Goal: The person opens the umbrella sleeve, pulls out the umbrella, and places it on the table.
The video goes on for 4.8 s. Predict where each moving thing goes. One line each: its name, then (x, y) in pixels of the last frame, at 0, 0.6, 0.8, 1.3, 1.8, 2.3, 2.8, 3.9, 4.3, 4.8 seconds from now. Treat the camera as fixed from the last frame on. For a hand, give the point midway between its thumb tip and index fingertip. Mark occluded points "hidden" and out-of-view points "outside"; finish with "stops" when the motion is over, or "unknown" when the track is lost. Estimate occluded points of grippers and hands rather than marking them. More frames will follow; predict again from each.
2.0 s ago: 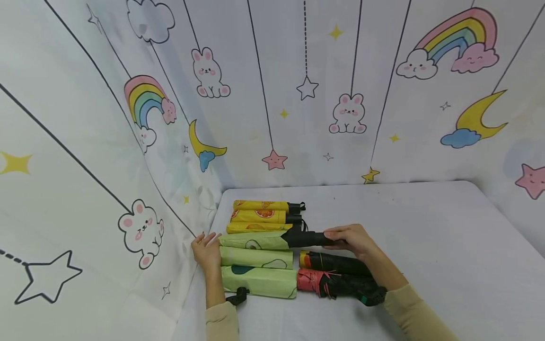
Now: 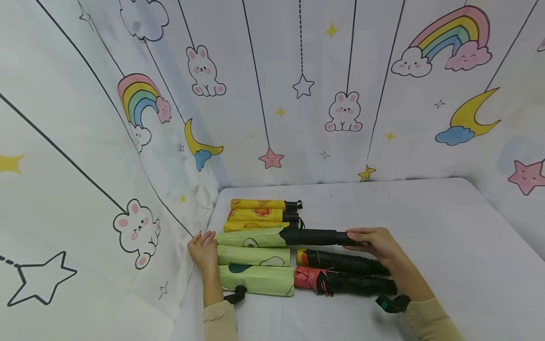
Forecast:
black folded umbrella with yellow tip: (315, 237) (323, 235) (327, 235) (333, 236) (338, 239) (337, 241) (316, 246) stops
left hand: (208, 237) (208, 236) (208, 235) (208, 235) (208, 235) (208, 235) (206, 232) (215, 218) (218, 218) (220, 220)
right hand: (351, 235) (360, 236) (364, 237) (374, 240) (378, 240) (376, 242) (379, 235) (315, 220) (303, 219) (298, 229)

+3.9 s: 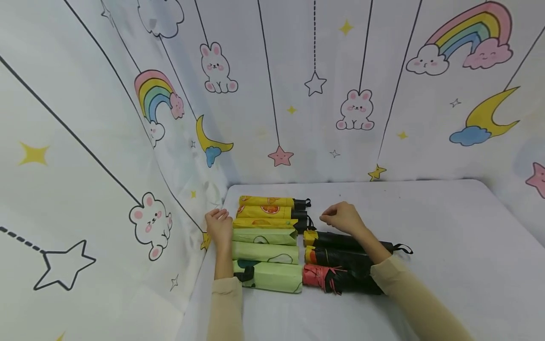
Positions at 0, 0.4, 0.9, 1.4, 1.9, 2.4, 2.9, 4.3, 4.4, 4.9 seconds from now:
right hand: (324, 219) (311, 217) (306, 227) (306, 231) (305, 229) (302, 223) (301, 220) (306, 217) stops

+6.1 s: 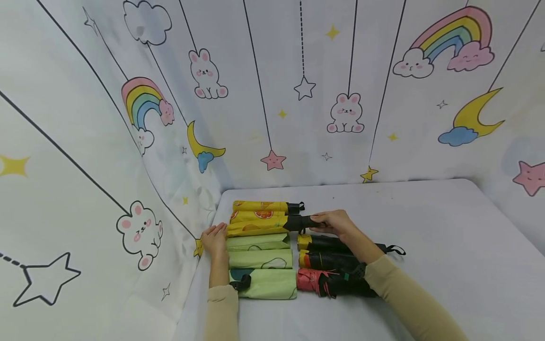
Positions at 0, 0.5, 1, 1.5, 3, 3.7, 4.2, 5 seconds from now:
black folded umbrella with yellow tip: (302, 223) (304, 222) (305, 222) (307, 223) (314, 222) (320, 222) (324, 223) (331, 223)
right hand: (314, 218) (317, 217) (321, 217) (325, 217) (342, 217) (350, 218) (357, 219) (366, 220)

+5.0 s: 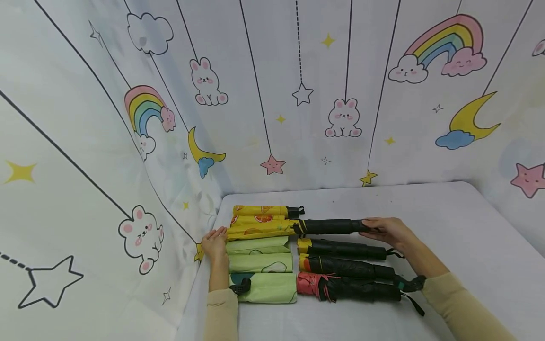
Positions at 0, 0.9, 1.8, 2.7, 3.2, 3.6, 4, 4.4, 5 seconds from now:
black folded umbrella with yellow tip: (330, 226) (336, 228) (340, 232) (337, 234) (326, 233) stops
left hand: (219, 232) (219, 231) (219, 232) (218, 230) (217, 228) (216, 227) (218, 224) (221, 222) (224, 217)
right hand: (365, 222) (376, 227) (377, 232) (380, 232) (367, 222) (345, 217) (330, 216) (321, 216) (309, 215)

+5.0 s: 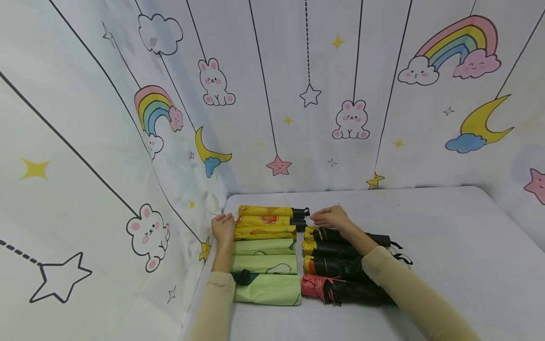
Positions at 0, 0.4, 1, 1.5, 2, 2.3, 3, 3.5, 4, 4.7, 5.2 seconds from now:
right hand: (314, 217) (310, 221) (305, 225) (303, 225) (303, 222) (300, 218) (298, 215) (296, 215) (298, 216) (302, 214) (307, 213)

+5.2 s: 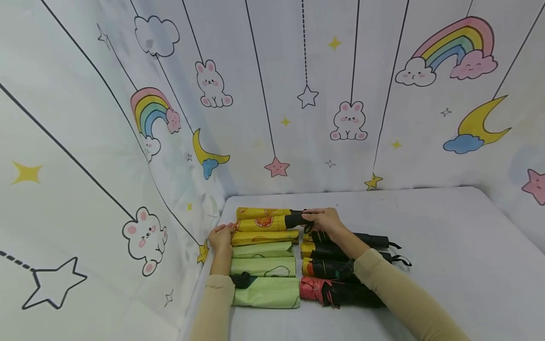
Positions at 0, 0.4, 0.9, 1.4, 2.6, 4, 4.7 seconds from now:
black folded umbrella: (295, 220) (297, 219) (299, 218) (302, 218) (308, 217) (313, 218) (319, 217)
right hand: (305, 214) (309, 212) (315, 212) (319, 212) (328, 210) (342, 210) (347, 210)

